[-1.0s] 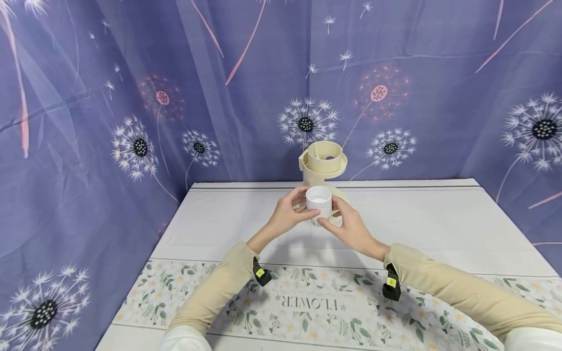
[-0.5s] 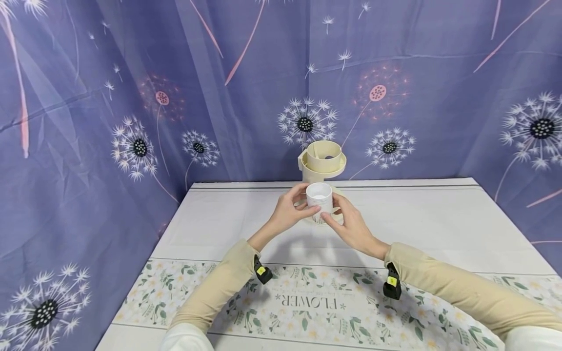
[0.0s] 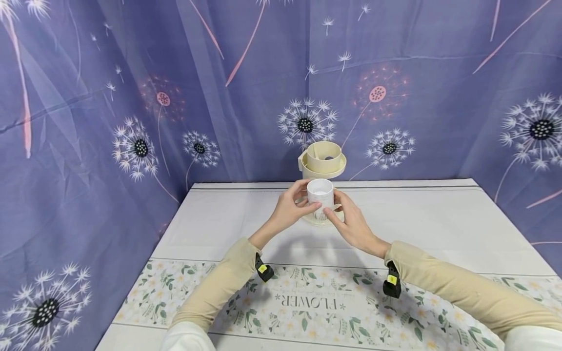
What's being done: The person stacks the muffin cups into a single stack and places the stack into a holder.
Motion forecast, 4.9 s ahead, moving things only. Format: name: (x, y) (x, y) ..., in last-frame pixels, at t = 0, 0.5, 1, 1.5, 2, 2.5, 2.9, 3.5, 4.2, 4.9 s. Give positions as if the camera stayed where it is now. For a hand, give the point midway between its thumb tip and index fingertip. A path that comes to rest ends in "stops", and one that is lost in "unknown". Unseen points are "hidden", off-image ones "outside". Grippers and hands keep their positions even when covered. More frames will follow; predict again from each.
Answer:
stack of white muffin cups: (321, 197) (321, 194) (321, 190) (322, 184) (322, 182) (322, 180) (322, 177) (321, 173) (322, 167) (325, 157)
left hand: (320, 193) (319, 190) (319, 185) (321, 180) (320, 177) (319, 175) (317, 177) (316, 174) (317, 168) (319, 157)
right hand: (330, 199) (331, 196) (332, 192) (333, 187) (333, 184) (333, 182) (333, 180) (333, 175) (334, 169) (337, 159)

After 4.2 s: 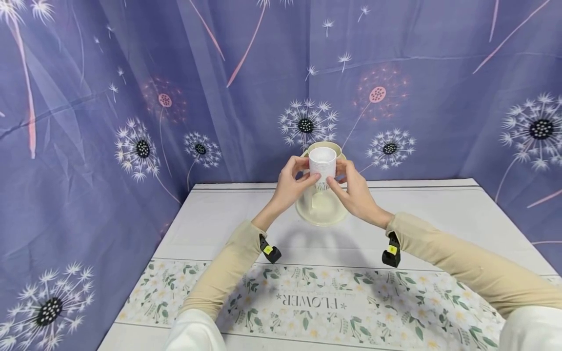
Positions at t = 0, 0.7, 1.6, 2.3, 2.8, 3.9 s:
stack of white muffin cups: (322, 167) (326, 157) (326, 147) (326, 135) (325, 139) (324, 149)
left hand: (317, 168) (319, 157) (320, 146) (321, 136) (321, 140) (320, 145)
right hand: (334, 169) (338, 159) (338, 149) (337, 137) (338, 142) (335, 146)

